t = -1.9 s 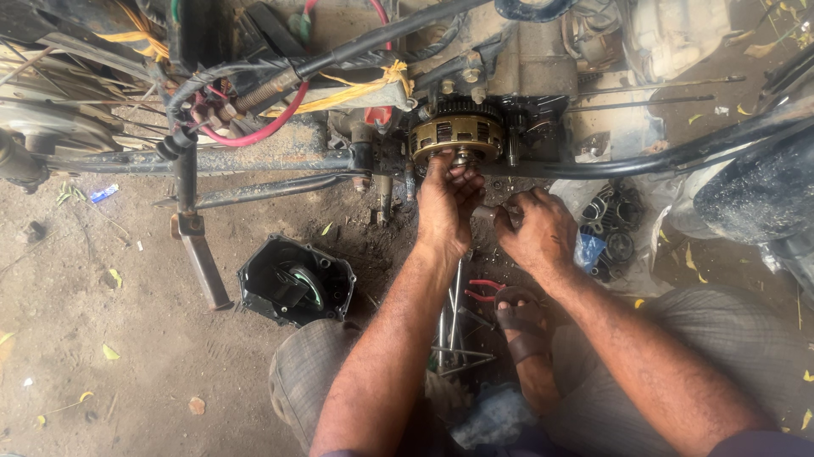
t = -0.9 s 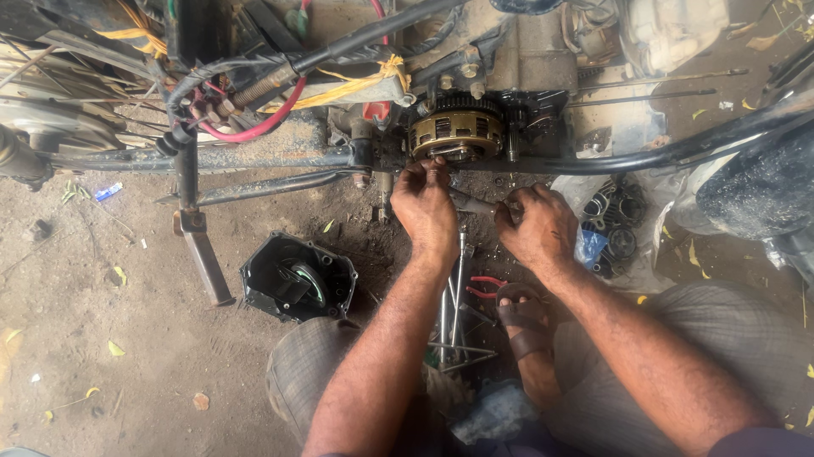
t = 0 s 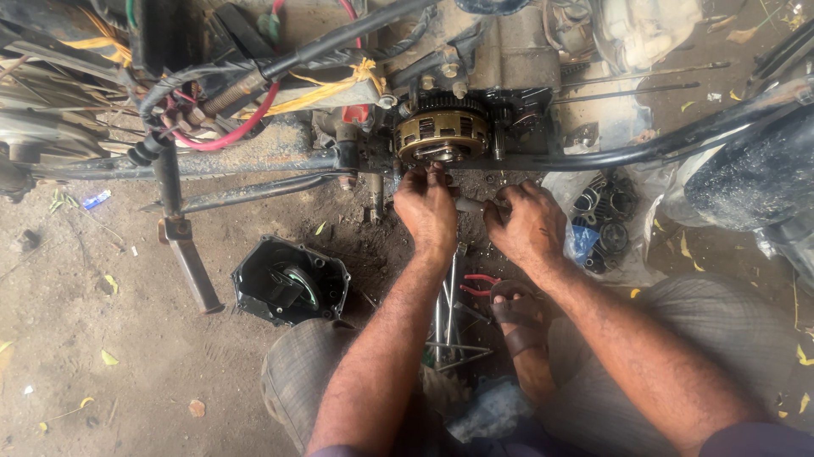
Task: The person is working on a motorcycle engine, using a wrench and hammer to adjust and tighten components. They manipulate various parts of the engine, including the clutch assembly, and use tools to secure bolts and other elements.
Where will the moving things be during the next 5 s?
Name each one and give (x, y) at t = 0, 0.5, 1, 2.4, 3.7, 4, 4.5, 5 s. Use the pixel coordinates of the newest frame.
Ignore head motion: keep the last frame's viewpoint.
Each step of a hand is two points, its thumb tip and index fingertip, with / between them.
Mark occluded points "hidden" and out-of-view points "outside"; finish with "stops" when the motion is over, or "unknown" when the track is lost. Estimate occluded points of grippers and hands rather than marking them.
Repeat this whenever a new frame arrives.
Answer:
steel claw hammer: (439, 311) (439, 311) (439, 311) (439, 311) (439, 311) (439, 298) (439, 295) (423, 296)
flat steel chisel: hidden hidden hidden hidden (401, 252) (381, 241) (377, 230) (363, 206)
left hand: (435, 169)/(440, 173) (424, 167)/(426, 167) (428, 169)/(425, 173) (369, 206)/(374, 203) (410, 271)/(418, 263) (396, 255)/(405, 246) (394, 244)/(394, 221) (365, 225)/(367, 198)
right hand: (491, 209)/(505, 199) (469, 171)/(461, 165) (477, 171)/(473, 164) (451, 165)/(446, 168) (430, 312)/(438, 304) (456, 307)/(454, 296) (438, 301)/(447, 296) (433, 287)/(440, 293)

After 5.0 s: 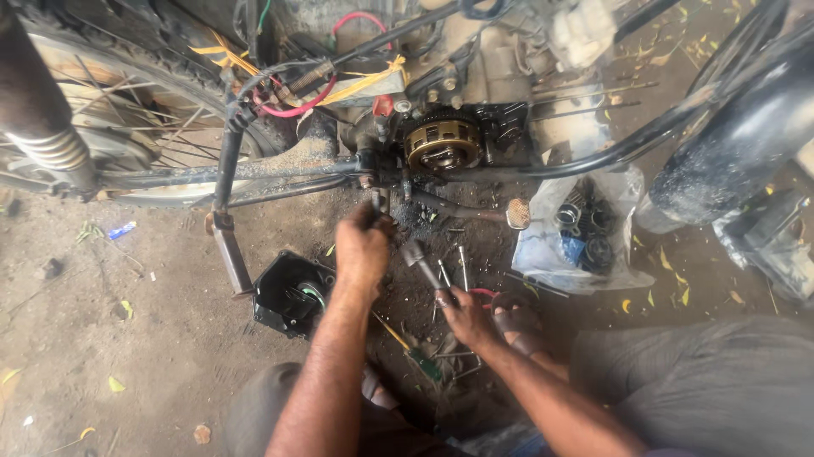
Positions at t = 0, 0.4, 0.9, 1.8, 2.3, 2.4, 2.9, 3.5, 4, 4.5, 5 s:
steel claw hammer: (435, 282) (505, 237) (517, 208) (545, 220) (552, 232) (560, 238) (566, 240) (570, 247) (580, 251) (527, 242) (538, 234)
flat steel chisel: (379, 207) (314, 205) (337, 197) (387, 201) (476, 171) (478, 172) stops
left hand: (381, 222)/(382, 202) (314, 217)/(315, 199) (339, 207)/(335, 189) (402, 200)/(406, 192) (470, 164)/(471, 174) stops
right hand: (439, 294)/(445, 302) (481, 243)/(499, 233) (503, 210)/(532, 196) (543, 235)/(546, 228) (525, 267)/(514, 282) (527, 264)/(512, 277) (543, 267)/(530, 275) (542, 271)/(524, 276) (555, 271)/(536, 271) (504, 265)/(502, 284) (516, 261)/(506, 280)

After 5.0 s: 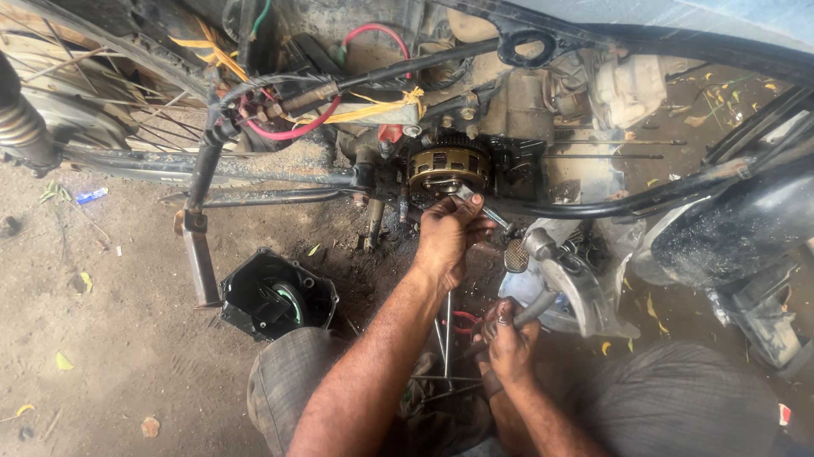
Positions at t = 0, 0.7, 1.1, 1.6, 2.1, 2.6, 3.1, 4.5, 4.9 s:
steel claw hammer: (541, 302) (532, 299) (539, 294) (608, 337) (538, 298) (579, 312) (487, 290) (628, 345) (502, 298)
flat steel chisel: (485, 209) (484, 209) (478, 206) (482, 205) (481, 213) (480, 206) (466, 212) (477, 204) (469, 211)
left hand: (477, 195)/(477, 207) (473, 197)/(477, 203) (471, 198)/(472, 208) (472, 197)/(474, 206) (474, 203)/(475, 214) (473, 197)/(471, 209) (458, 198)/(459, 207) (468, 194)/(469, 206) (462, 202)/(465, 211)
right hand: (507, 304)/(493, 320) (492, 304)/(488, 318) (504, 302)/(491, 322) (568, 319)/(538, 322) (496, 305)/(489, 322) (537, 307)/(521, 319) (458, 332)/(461, 340) (578, 334)/(558, 339) (476, 317)/(470, 337)

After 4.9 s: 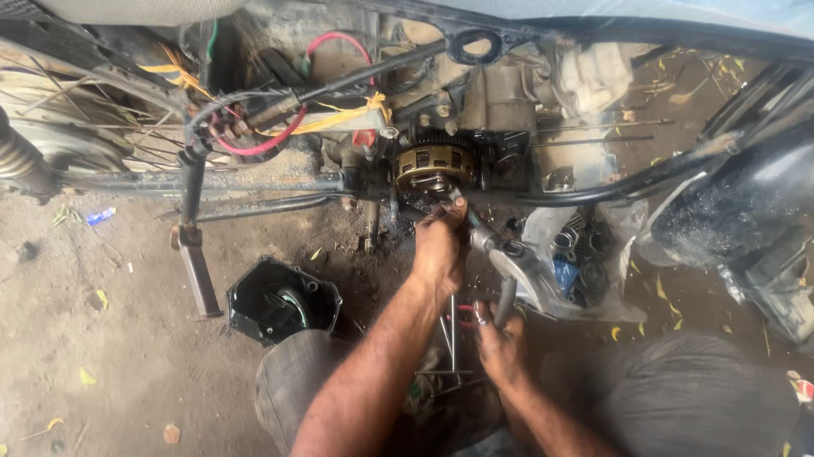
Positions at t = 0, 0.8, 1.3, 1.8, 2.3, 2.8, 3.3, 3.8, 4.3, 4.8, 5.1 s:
steel claw hammer: (506, 294) (543, 299) (542, 299) (550, 295) (659, 363) (551, 286) (672, 334) (488, 292) (478, 369) (426, 349) (393, 339)
flat steel chisel: (466, 211) (470, 203) (474, 201) (472, 206) (471, 203) (468, 206) (471, 200) (438, 208) (370, 239) (295, 288) (317, 274)
left hand: (459, 202)/(461, 211) (462, 194)/(464, 201) (465, 191)/(466, 198) (461, 194)/(462, 203) (463, 193)/(464, 201) (459, 196)/(458, 203) (460, 192)/(461, 196) (435, 195)/(437, 202) (381, 243)/(379, 246) (308, 289)/(303, 293) (331, 280)/(327, 283)
right hand: (481, 314)/(477, 334) (507, 303)/(499, 325) (496, 305)/(489, 312) (506, 301)/(499, 321) (594, 331)/(576, 332) (500, 298)/(496, 318) (582, 313)/(567, 335) (472, 336)/(461, 310) (468, 329)/(470, 320) (439, 327)/(437, 318) (458, 343)/(467, 341)

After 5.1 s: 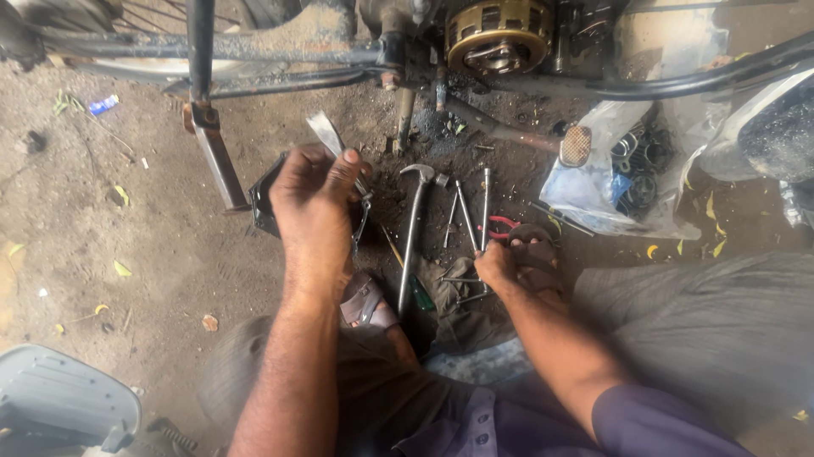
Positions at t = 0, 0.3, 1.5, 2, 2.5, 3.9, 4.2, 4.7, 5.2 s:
T-handle socket wrench: (486, 222) (464, 220) (559, 201) (617, 158) (601, 131) (489, 172) (485, 170) (603, 121) (689, 135)
left hand: (355, 160)/(350, 164) (391, 184)/(386, 180) (492, 95)/(490, 97) (514, 150)/(479, 99) (582, 285)/(575, 246) (545, 282)/(532, 262) (536, 291)/(528, 287) (475, 253)/(480, 218) (498, 244)/(474, 217)
right hand: (477, 252)/(486, 251) (460, 252)/(468, 251) (477, 259)/(459, 235) (485, 255)/(456, 232) (525, 254)/(537, 240) (509, 244)/(521, 247) (511, 241)/(523, 240) (460, 262)/(469, 221) (461, 261)/(451, 263)

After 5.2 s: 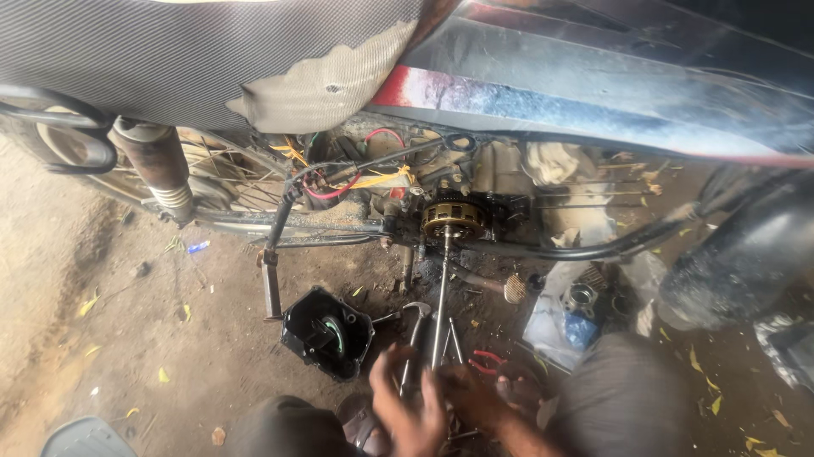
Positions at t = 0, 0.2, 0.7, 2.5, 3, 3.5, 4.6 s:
T-handle socket wrench: (441, 311) (439, 305) (430, 295) (450, 297) (450, 296) (443, 304) (444, 370)
left hand: (427, 365)/(411, 346) (424, 385)/(427, 356) (426, 365)/(429, 370) (440, 357)/(439, 356) (445, 358)/(443, 354) (421, 351)/(419, 345) (335, 439)/(321, 431)
right hand: (431, 385)/(425, 387) (435, 391)/(433, 394) (431, 385)/(430, 387) (463, 385)/(472, 385) (464, 382)/(475, 384) (457, 367)/(469, 367) outside/(445, 450)

